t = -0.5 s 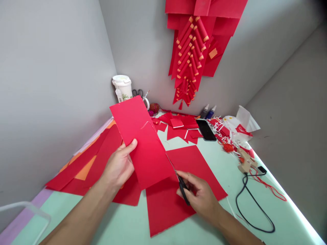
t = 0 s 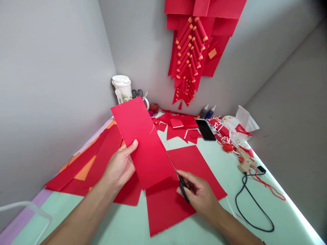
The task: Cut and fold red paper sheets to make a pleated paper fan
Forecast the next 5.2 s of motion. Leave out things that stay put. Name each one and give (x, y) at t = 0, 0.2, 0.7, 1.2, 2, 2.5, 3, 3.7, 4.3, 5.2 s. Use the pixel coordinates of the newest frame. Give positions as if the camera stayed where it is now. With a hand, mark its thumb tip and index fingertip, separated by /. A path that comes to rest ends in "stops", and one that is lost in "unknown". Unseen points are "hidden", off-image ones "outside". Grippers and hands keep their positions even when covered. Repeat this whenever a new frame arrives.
long rectangular red paper sheet: (142, 142) (143, 142) (143, 142) (143, 143) (141, 142) (142, 142) (142, 142) (141, 142) (141, 142) (166, 163)
black-handled scissors: (180, 180) (179, 179) (179, 178) (180, 178) (179, 180) (179, 180) (180, 180) (179, 180) (179, 179) (192, 165)
left hand: (140, 143)/(142, 135) (141, 143)/(143, 136) (142, 142)/(144, 136) (141, 143)/(143, 136) (139, 142)/(140, 134) (140, 141)/(141, 134) (139, 142)/(141, 135) (139, 142)/(141, 134) (140, 142)/(141, 134) (165, 159)/(167, 153)
right hand: (179, 189)/(173, 172) (179, 189)/(173, 171) (179, 187)/(173, 171) (179, 188)/(173, 172) (178, 190)/(172, 173) (181, 189)/(173, 173) (181, 188)/(173, 173) (179, 189)/(173, 174) (180, 188)/(173, 173) (186, 175)/(186, 157)

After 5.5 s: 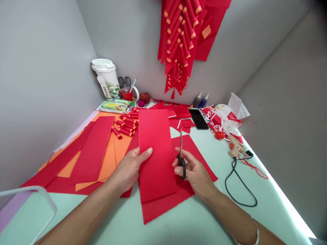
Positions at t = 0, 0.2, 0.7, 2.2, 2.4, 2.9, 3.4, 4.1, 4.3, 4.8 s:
long rectangular red paper sheet: (156, 153) (157, 156) (159, 156) (154, 147) (159, 150) (150, 147) (118, 122) (159, 177) stops
black-handled scissors: (181, 157) (179, 160) (180, 160) (182, 157) (183, 159) (188, 149) (186, 152) (182, 154) (183, 154) (179, 158)
left hand: (156, 149)/(159, 146) (156, 150)/(160, 147) (163, 160)/(165, 152) (155, 151)/(158, 144) (160, 155)/(162, 148) (152, 148)/(153, 141) (142, 143)/(142, 134) (156, 163)/(164, 160) (158, 164)/(166, 158) (153, 148)/(159, 145)
right hand: (174, 169)/(174, 150) (171, 172)/(174, 150) (176, 167)/(176, 150) (176, 166)/(176, 152) (175, 168)/(175, 155) (182, 154)/(186, 142) (184, 157)/(183, 143) (181, 168)/(178, 145) (177, 168)/(178, 146) (173, 169)/(174, 148)

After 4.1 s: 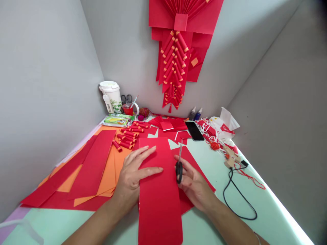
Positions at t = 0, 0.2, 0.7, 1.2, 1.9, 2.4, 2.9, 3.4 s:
long rectangular red paper sheet: (158, 187) (161, 187) (159, 188) (153, 177) (154, 162) (137, 165) (121, 172) (123, 173)
black-handled scissors: (179, 164) (181, 165) (177, 168) (177, 172) (183, 165) (184, 163) (179, 167) (175, 168)
left hand: (156, 174)/(163, 170) (158, 175)/(165, 168) (153, 159)/(158, 156) (141, 154)/(145, 148) (152, 164)/(154, 153) (142, 158)/(148, 154) (144, 169)/(155, 168) (148, 174)/(159, 174)
right hand: (178, 178)/(176, 156) (175, 178)/(176, 157) (171, 179)/(173, 160) (171, 181)/(170, 165) (176, 172)/(178, 159) (180, 165)/(183, 154) (186, 172)/(181, 159) (182, 174)/(178, 159)

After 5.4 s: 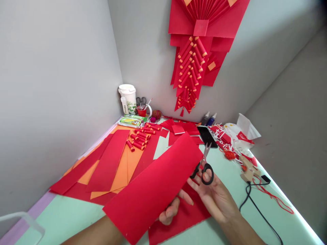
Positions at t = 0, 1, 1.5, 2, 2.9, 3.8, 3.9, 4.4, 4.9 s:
long rectangular red paper sheet: (157, 184) (158, 175) (155, 163) (151, 149) (143, 146) (137, 144) (136, 143) (134, 140) (137, 143)
black-handled scissors: (203, 165) (199, 171) (203, 171) (207, 161) (189, 182) (188, 183) stops
left hand: (174, 184)/(191, 211) (185, 188)/(181, 193) (164, 168)/(173, 189) (158, 164)/(158, 173) (155, 154)/(154, 145) (147, 150)/(148, 144) (145, 149)/(146, 143) (144, 149)/(145, 142) (146, 152)/(147, 145)
right hand: (210, 176)/(209, 170) (201, 172)/(195, 162) (205, 172)/(196, 165) (203, 166)/(202, 157) (186, 190)/(182, 174) (187, 193)/(181, 176) stops

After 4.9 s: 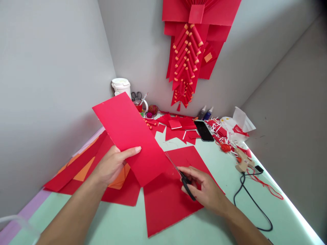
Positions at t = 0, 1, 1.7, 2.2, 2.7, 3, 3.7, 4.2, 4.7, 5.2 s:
long rectangular red paper sheet: (131, 138) (150, 154) (156, 159) (155, 157) (156, 158) (157, 157) (162, 162) (162, 164) (159, 162) (163, 165)
black-handled scissors: (182, 178) (185, 167) (182, 175) (181, 176) (185, 174) stops
left hand: (140, 147)/(142, 140) (154, 158)/(157, 149) (161, 163)/(164, 157) (158, 161)/(163, 154) (157, 160)/(162, 156) (161, 164)/(164, 156) (167, 171)/(169, 161) (167, 173)/(169, 165) (163, 169)/(166, 161) (168, 172)/(168, 163)
right hand: (183, 187)/(175, 170) (185, 173)/(183, 159) (187, 181)/(182, 165) (185, 183)/(181, 164) (183, 183)/(176, 182) (184, 175)/(180, 174) (182, 179)/(186, 187) (184, 177)/(189, 188) (186, 173)/(185, 184) (184, 180)/(189, 192)

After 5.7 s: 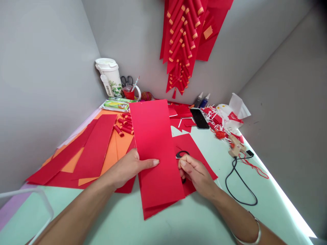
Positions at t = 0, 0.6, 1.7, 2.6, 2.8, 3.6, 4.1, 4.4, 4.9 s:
long rectangular red paper sheet: (156, 152) (153, 161) (159, 180) (162, 144) (162, 143) (166, 159) (175, 149) (174, 135) (166, 139)
left hand: (161, 159)/(163, 153) (148, 141)/(153, 141) unknown
right hand: (182, 160)/(181, 171) (171, 174)/(178, 180) (173, 186)/(182, 186) (182, 157)/(179, 165) (179, 161)/(178, 166) (186, 154)/(184, 161) (199, 142)/(202, 146) (197, 144)/(199, 146) (196, 145)/(195, 140)

